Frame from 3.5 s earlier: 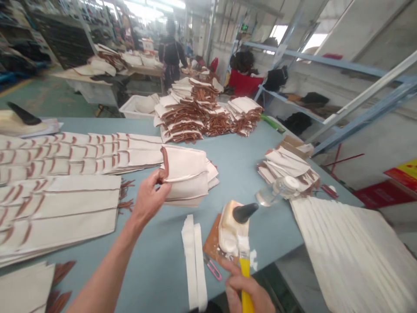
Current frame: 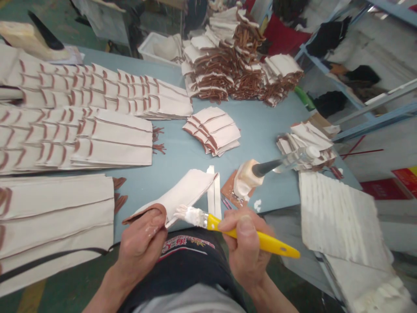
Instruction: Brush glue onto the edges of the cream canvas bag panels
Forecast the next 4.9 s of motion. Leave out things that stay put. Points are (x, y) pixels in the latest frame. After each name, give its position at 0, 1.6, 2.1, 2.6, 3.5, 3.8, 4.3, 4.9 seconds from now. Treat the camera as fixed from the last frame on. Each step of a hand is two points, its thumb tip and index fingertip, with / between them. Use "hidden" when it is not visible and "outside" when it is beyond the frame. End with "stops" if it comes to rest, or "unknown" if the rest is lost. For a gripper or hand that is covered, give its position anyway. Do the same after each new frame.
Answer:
yellow-handled glue brush: (235, 230) (216, 192) (235, 187) (238, 198) (211, 167) (236, 183) (215, 202) (226, 197)
cream canvas panel with brown trim: (177, 197) (179, 203) (188, 200) (188, 203) (190, 205) (186, 215) (181, 209) (188, 209)
left hand: (161, 219)/(169, 234) (172, 199)/(167, 204) (176, 200)/(168, 210) (175, 203)/(170, 209) (173, 217)/(182, 219) (173, 215)/(181, 218) (176, 215)/(186, 218) (172, 210)/(181, 212)
right hand: (232, 222)/(207, 240) (209, 185)/(196, 197) (239, 179)/(218, 193) (235, 187)/(213, 196) (210, 156)/(201, 164) (244, 171)/(229, 179) (201, 192)/(197, 207) (233, 181)/(218, 197)

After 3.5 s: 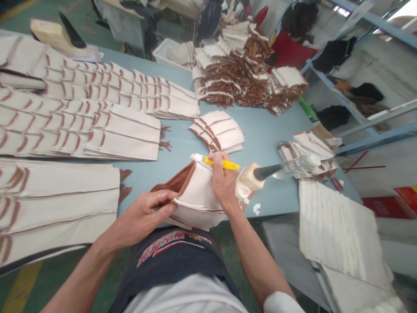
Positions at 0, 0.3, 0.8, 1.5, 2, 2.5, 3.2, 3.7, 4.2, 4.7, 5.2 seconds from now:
yellow-handled glue brush: (216, 163) (240, 175) (222, 188) (232, 184) (232, 183) (229, 196) (226, 199) (228, 171) (225, 154) (231, 160) (216, 183)
cream canvas panel with brown trim: (195, 196) (191, 203) (187, 198) (194, 198) (193, 195) (195, 201) (193, 201) (194, 195) (194, 182) (186, 195) (186, 198)
left hand: (179, 204)/(186, 208) (180, 201)/(186, 206) (182, 202)/(191, 207) (179, 196)/(186, 201) (183, 190)/(183, 194) (197, 202)/(192, 195) (194, 196)/(184, 193) (193, 188)/(183, 189) (173, 189)/(177, 187) (170, 189)/(174, 200) (177, 189)/(180, 194)
right hand: (217, 152)/(207, 160) (250, 163)/(234, 172) (210, 177)/(203, 193) (240, 168)/(223, 186) (255, 170)/(237, 185) (226, 197)/(213, 198) (222, 204)/(211, 202) (219, 176)/(210, 171) (224, 148)/(216, 153) (236, 150)/(223, 158) (213, 184)/(201, 188)

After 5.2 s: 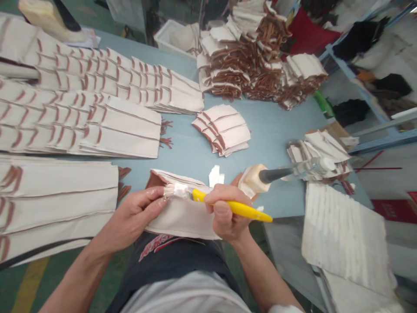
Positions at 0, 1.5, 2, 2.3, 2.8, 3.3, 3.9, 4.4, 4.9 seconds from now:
yellow-handled glue brush: (218, 202) (220, 217) (236, 212) (227, 214) (216, 170) (214, 152) (226, 162) (232, 166) (242, 172)
cream canvas panel with brown trim: (184, 210) (172, 185) (175, 188) (175, 188) (180, 195) (184, 185) (175, 198) (177, 189) (183, 197)
left hand: (174, 201)/(178, 203) (162, 207)/(174, 210) (162, 208)/(174, 211) (164, 207)/(175, 208) (168, 185)/(166, 186) (157, 185)/(162, 191) (170, 204)/(164, 208) (155, 190)/(153, 196) (148, 188)/(154, 197)
right hand: (215, 205)/(200, 206) (218, 204)/(205, 213) (237, 201)/(219, 212) (222, 201)/(209, 209) (216, 166)/(208, 166) (215, 147)/(205, 150) (224, 155)/(216, 160) unknown

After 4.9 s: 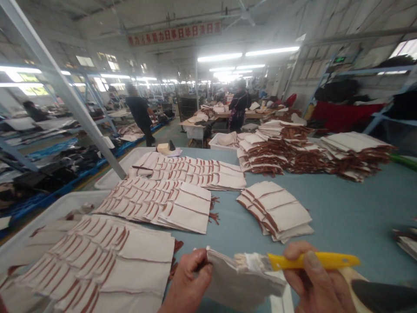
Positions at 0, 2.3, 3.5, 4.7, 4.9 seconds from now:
yellow-handled glue brush: (296, 262) hidden (287, 308) (276, 285) (294, 302)
cream canvas panel with brown trim: (238, 283) (229, 271) (234, 268) (244, 292) (248, 294)
left hand: (208, 262)/(211, 275) (217, 275)/(234, 280) (225, 277)/(226, 298) (235, 279)/(229, 278) (233, 279)/(224, 277)

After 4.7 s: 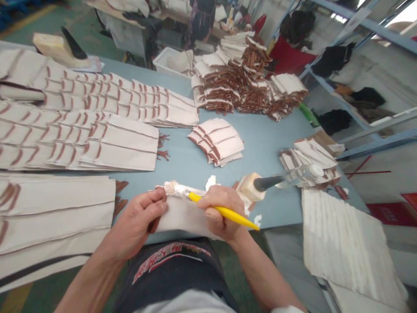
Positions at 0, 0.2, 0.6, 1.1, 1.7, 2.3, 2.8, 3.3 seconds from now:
yellow-handled glue brush: (212, 205) (224, 212) (231, 227) (230, 211) (229, 197) (216, 218) (228, 199) (203, 203)
cream canvas panel with brown trim: (184, 214) (188, 214) (187, 206) (174, 190) (172, 194) (176, 192) (167, 197) (166, 203)
left hand: (175, 208)/(170, 208) (173, 208)/(165, 209) (172, 204)/(164, 210) (164, 216)/(167, 233) (168, 219)/(174, 231) (166, 220)/(174, 229) (162, 200)/(171, 210) (141, 210)/(148, 205)
right hand: (208, 213)/(199, 215) (210, 215)/(204, 213) (218, 225)/(206, 220) unknown

